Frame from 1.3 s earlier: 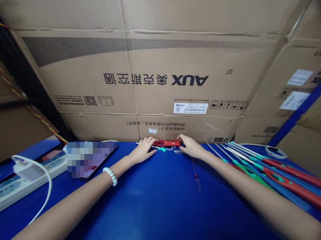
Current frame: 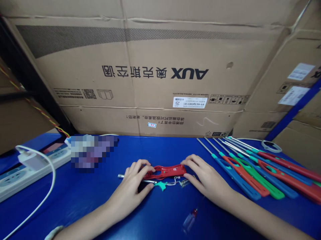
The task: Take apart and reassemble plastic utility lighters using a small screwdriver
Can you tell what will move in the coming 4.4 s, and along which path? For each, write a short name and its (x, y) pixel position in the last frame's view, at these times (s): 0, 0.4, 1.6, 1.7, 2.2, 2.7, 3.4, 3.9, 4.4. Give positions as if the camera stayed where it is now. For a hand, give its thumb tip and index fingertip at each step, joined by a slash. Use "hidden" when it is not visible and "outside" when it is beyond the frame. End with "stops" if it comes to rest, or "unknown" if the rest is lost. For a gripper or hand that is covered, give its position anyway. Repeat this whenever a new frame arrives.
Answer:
red lighter casing half: (168, 169) (170, 169) (173, 155) (174, 155) (169, 154) stops
metal lighter nozzle with green trigger and wires: (149, 181) (151, 182) (151, 182) (151, 182) (151, 182) (151, 182) (132, 178) stops
clear lighter fuel tank: (185, 182) (188, 180) (187, 181) (187, 181) (188, 181) (184, 187) (183, 186) (184, 187) (189, 174)
small clear-handled screwdriver: (194, 214) (211, 195) (200, 158) stops
left hand: (150, 182)/(155, 176) (162, 177)/(167, 167) (172, 155)/(173, 158) (172, 155)/(172, 158) (175, 161)/(173, 165) (177, 174)/(173, 175) (176, 177)/(172, 180) (173, 179)/(174, 185) (173, 177)/(176, 178)
right hand: (187, 174)/(180, 168) (189, 234)/(185, 223) (190, 183)/(187, 178) (190, 183)/(187, 178) (191, 181)/(189, 182) (181, 191)/(180, 191) (181, 190)/(180, 191) (182, 190)/(184, 195) (185, 174)/(186, 179)

